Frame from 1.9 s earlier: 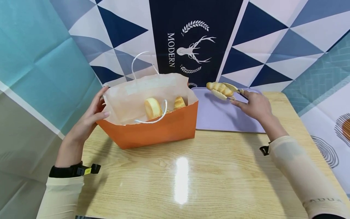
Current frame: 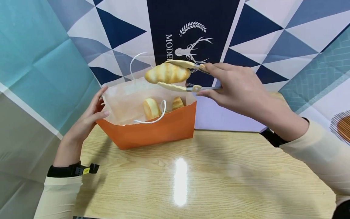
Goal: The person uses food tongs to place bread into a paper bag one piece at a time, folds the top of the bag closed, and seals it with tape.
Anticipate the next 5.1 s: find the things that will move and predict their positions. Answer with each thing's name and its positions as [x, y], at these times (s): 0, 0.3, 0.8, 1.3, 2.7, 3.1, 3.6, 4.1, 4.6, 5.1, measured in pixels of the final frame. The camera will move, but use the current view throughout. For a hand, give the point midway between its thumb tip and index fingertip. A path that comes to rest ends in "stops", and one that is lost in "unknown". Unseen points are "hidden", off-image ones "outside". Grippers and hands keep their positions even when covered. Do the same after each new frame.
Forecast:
small striped croissant: [167, 74] [154, 79] [140, 94] [135, 121] stops
cream and metal food tongs: [199, 78] [183, 80] [160, 86] [160, 85] [285, 101] [290, 112] [292, 123] [291, 126] stops
left hand: [112, 98] [112, 98] [112, 98] [112, 98] [113, 100] [113, 100] [113, 100] [113, 100] [110, 99] [104, 111]
right hand: [205, 80] [190, 82] [170, 88] [171, 86] [289, 102] [299, 117] [301, 126] [299, 131] [302, 126] [247, 102]

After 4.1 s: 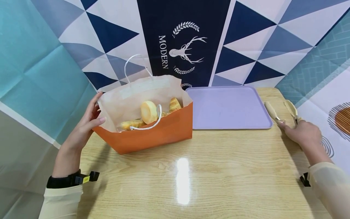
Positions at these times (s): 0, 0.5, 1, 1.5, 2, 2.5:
small striped croissant: [132, 125] [132, 125] [132, 125] [132, 125] [131, 124] [129, 114]
orange paper bag: [145, 122] [145, 122] [145, 122] [144, 123] [144, 123] [141, 113]
left hand: [108, 105] [105, 104] [98, 116] [123, 133] [126, 133] [125, 122]
right hand: [297, 126] [300, 122] [244, 100] [202, 111] [192, 114] [185, 103]

